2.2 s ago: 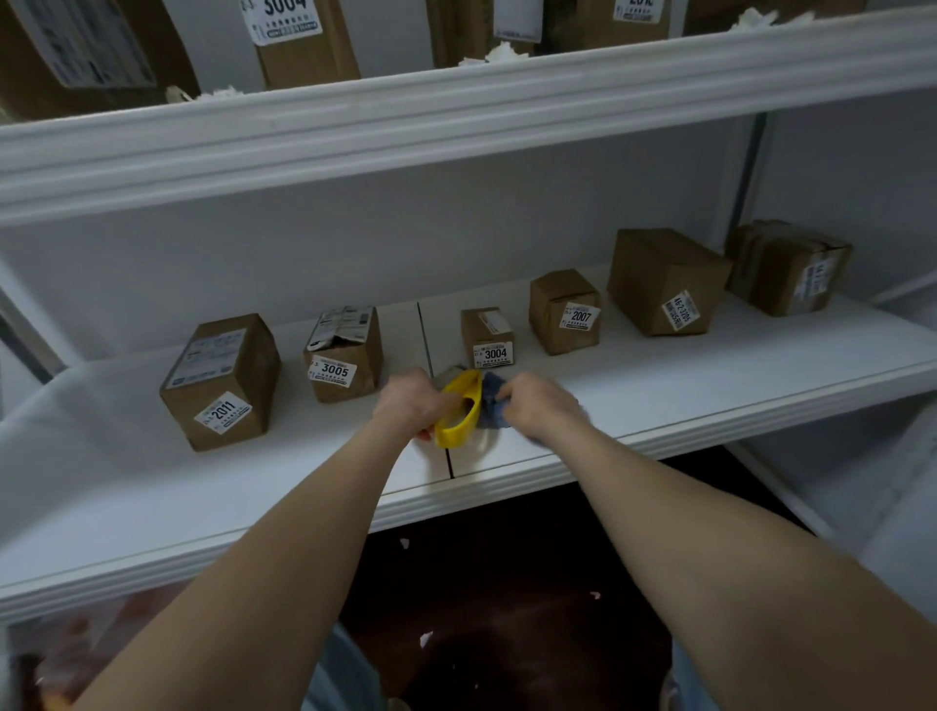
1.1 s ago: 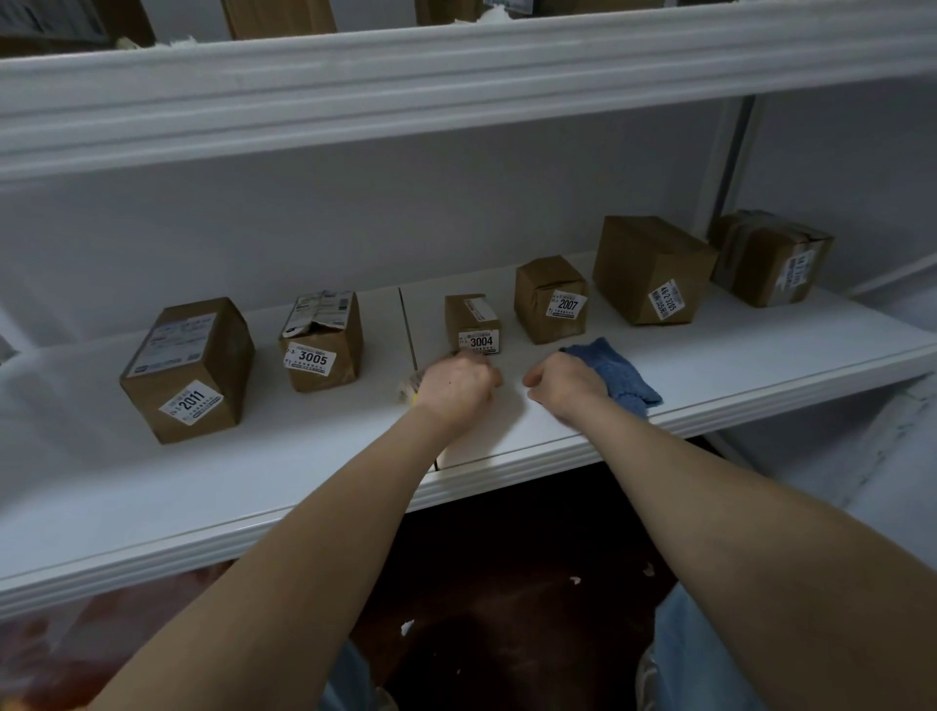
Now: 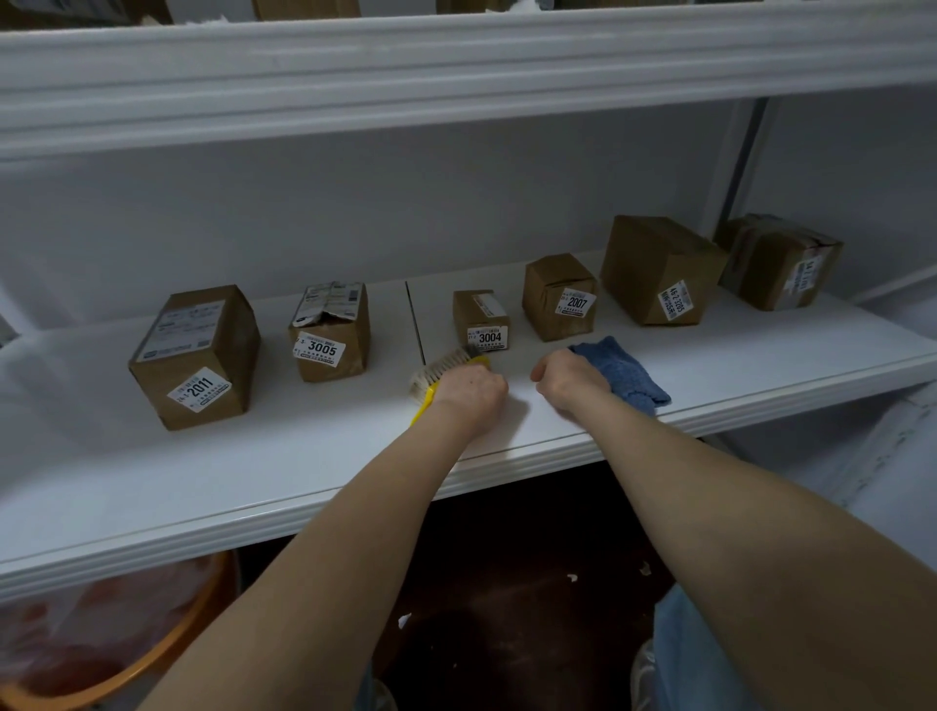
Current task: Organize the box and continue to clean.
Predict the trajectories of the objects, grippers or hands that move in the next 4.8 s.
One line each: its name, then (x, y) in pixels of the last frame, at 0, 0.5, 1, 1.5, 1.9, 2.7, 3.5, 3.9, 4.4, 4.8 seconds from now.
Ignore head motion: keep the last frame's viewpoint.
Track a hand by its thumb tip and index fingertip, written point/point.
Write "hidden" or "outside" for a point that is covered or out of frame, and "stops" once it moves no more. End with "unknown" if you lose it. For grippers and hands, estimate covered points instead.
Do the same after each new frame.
left hand: (490, 387)/(490, 390) (489, 385)/(489, 387) (489, 385)/(489, 387) (491, 388)/(489, 387) (491, 387)/(490, 388) (492, 386)/(492, 384) (470, 369)/(477, 369) (501, 380)/(516, 371) (518, 380)/(537, 376) (520, 386)/(536, 378)
right hand: (549, 379)/(543, 375) (548, 380)/(545, 379) (539, 380)/(535, 379) (542, 373)/(538, 368) (539, 375)/(536, 370) (542, 378)/(542, 371) (560, 379)/(555, 383) (559, 374)/(571, 356) (566, 368)/(566, 353) (566, 368)/(566, 352)

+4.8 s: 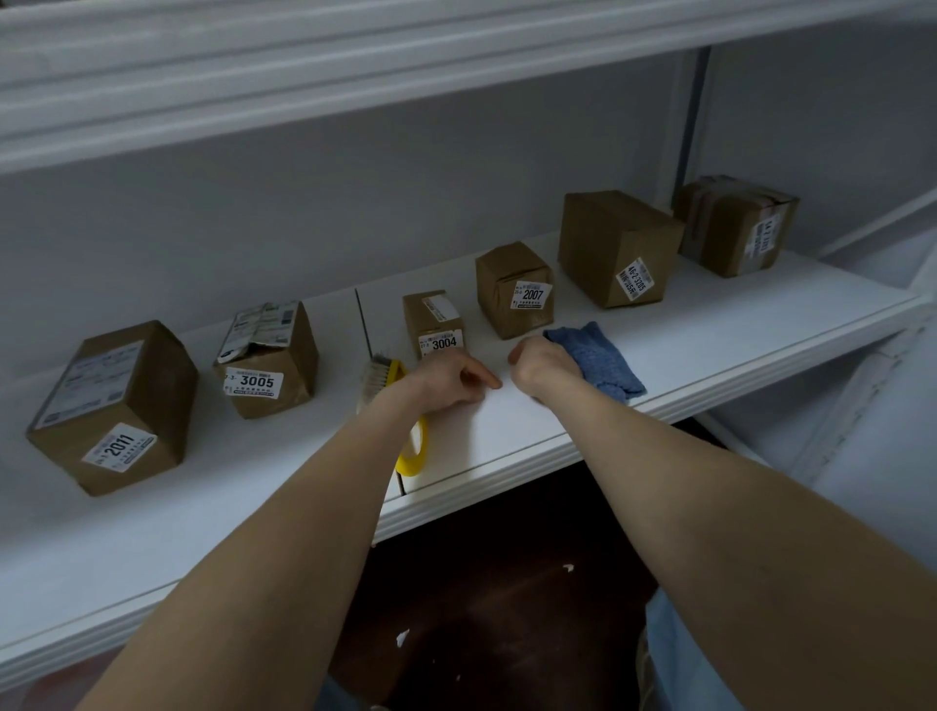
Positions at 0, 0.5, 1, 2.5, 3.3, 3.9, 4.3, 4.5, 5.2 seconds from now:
left hand: (480, 393)/(497, 381) (480, 389)/(486, 380) (488, 390)/(497, 381) (481, 360)/(484, 352) (413, 353)/(416, 343) (441, 383)/(454, 377) (426, 399)/(441, 395) (429, 397)/(442, 395) (445, 401)/(465, 394)
right hand: (528, 366)/(527, 348) (531, 367)/(529, 348) (523, 375)/(529, 367) (476, 356)/(485, 363) (522, 374)/(515, 374) (483, 389)/(503, 377) (493, 383)/(499, 373) (503, 373)/(501, 367) (491, 377)/(491, 368)

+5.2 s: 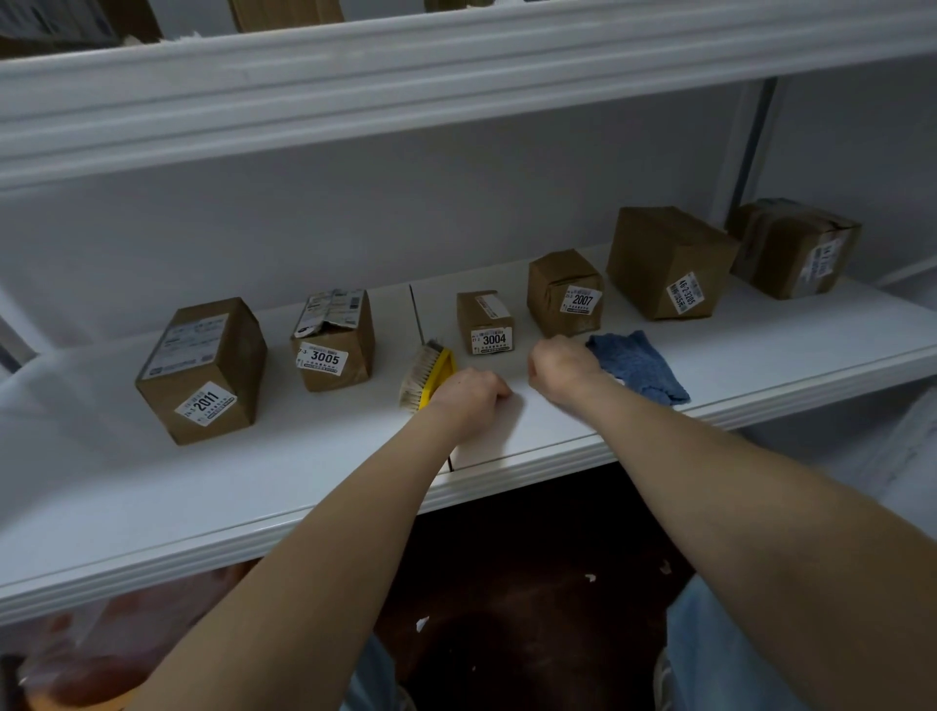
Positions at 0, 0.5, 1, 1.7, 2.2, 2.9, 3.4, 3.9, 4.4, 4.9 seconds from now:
left hand: (493, 392)/(511, 388) (495, 392)/(511, 387) (499, 390)/(512, 389) (499, 389)/(508, 390) (500, 391)/(512, 389) (500, 380)/(510, 372) (567, 351)/(572, 340) (665, 327)/(678, 328) (807, 363)/(828, 370) outside
right hand: (538, 374)/(538, 366) (544, 371)/(538, 364) (545, 370)/(545, 367) (534, 379)/(536, 376) (548, 377)/(542, 366) (552, 360)/(548, 353) (569, 340)/(565, 350) (681, 315)/(667, 332) (821, 364)/(815, 372) outside

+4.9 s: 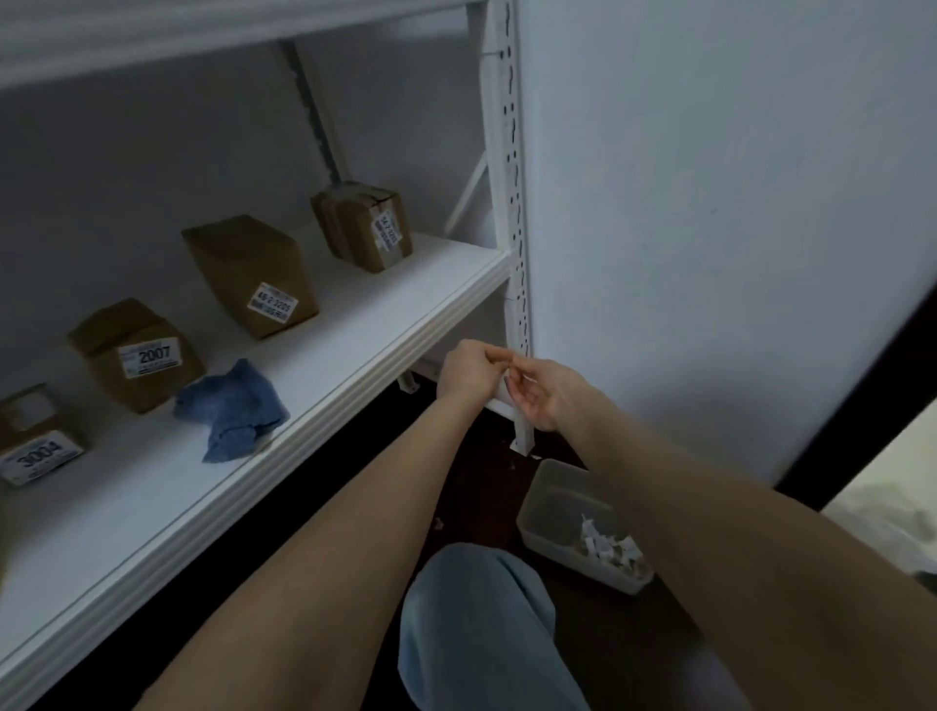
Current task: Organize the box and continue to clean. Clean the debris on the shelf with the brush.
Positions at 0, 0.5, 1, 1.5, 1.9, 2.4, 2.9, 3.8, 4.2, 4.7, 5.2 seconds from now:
yellow scrub brush: outside outside outside outside outside outside outside (14, 575) (104, 502) (109, 497) (122, 491)
blue cloth: (231, 409) (231, 409) (231, 409) (231, 409) (231, 409) (231, 409) (231, 409) (188, 433) (266, 370) (213, 404) (202, 413)
left hand: (502, 358)/(514, 354) (548, 397)/(536, 379) (569, 432)/(564, 422) (565, 438)/(559, 430) (558, 443)/(553, 434) (539, 426)/(540, 421) (365, 357)/(385, 352) (30, 564)/outside (122, 494)/(120, 453) (130, 488)/(122, 448) (145, 493)/(119, 453)
right hand: (509, 360)/(508, 363) (558, 394)/(569, 397) (590, 437)/(587, 434) (592, 437)/(595, 444) (601, 446)/(600, 450) (569, 417)/(567, 427) (393, 345)/(391, 342) (214, 442)/(197, 426) (265, 398)/(272, 365) (222, 420)/(225, 398) (213, 431)/(215, 408)

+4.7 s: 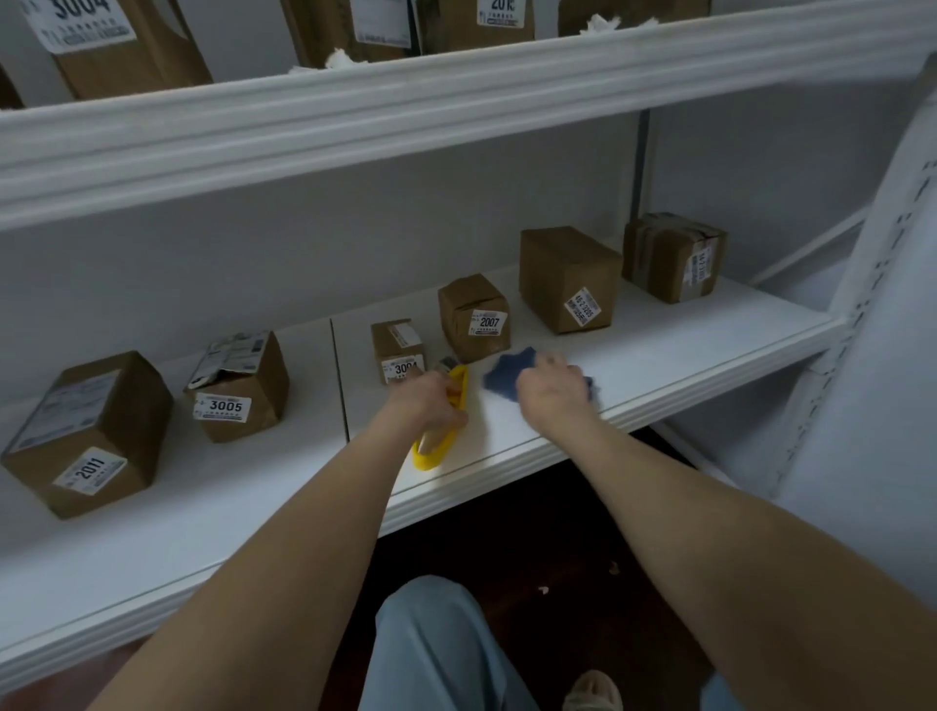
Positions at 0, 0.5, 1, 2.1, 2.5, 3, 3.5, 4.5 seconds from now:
yellow scrub brush: (441, 416) (448, 416) (546, 389) (781, 229) outside outside outside outside
blue cloth: (521, 375) (511, 379) (606, 353) (841, 281) outside outside outside outside
plain crumpled cardboard box: (634, 15) (634, 15) (634, 15) (634, 15) (634, 15) (634, 15) (634, 15) outside
left hand: (464, 417)/(457, 384) (471, 425)/(453, 387) (566, 395)/(558, 369) (809, 237)/(776, 261) outside outside outside outside
right hand: (535, 391)/(534, 374) (526, 397)/(525, 379) (616, 376)/(618, 358) (798, 261)/(817, 256) outside outside outside outside

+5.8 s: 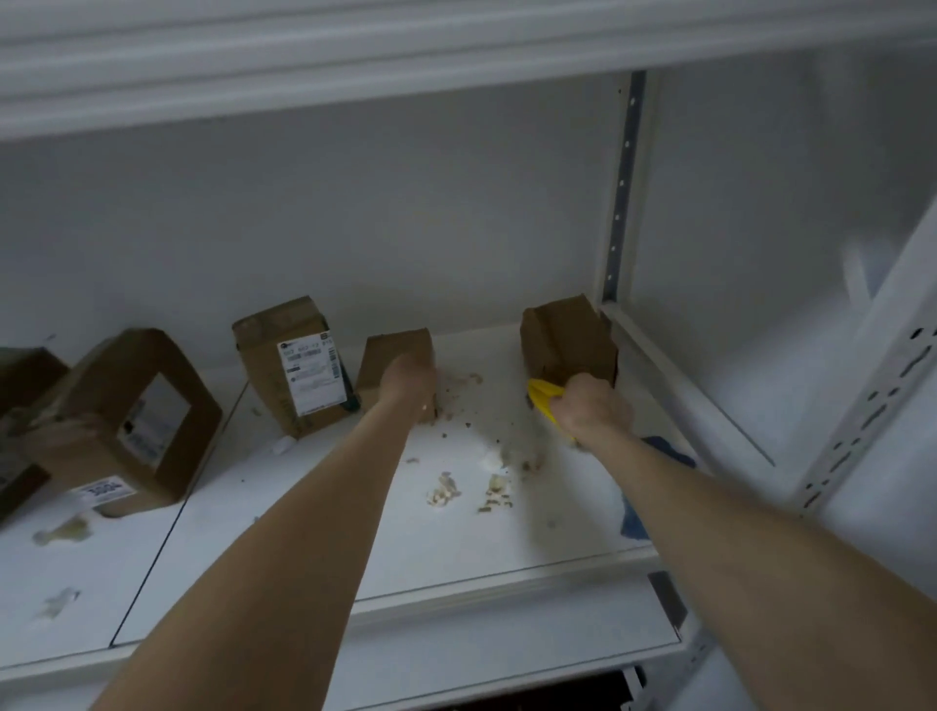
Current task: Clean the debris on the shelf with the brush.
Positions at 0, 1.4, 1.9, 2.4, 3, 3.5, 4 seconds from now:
yellow scrub brush: (555, 410) (520, 418) (537, 416) (537, 416) (537, 416) (513, 411) (455, 398)
small cardboard box labeled 2015: (397, 369) (401, 377) (399, 377) (546, 292) (574, 298) stops
left hand: (425, 371)/(431, 378) (361, 387)/(349, 382) (376, 383)/(374, 384) (529, 310)/(526, 306) (560, 331)/(555, 316) (443, 385)/(437, 373) (409, 402)/(413, 390)
right hand: (555, 393)/(567, 415) (500, 387)/(535, 378) (400, 376)/(412, 391) (555, 292)/(575, 296) (604, 306)/(635, 317) (522, 402)/(521, 397) (472, 389)/(462, 396)

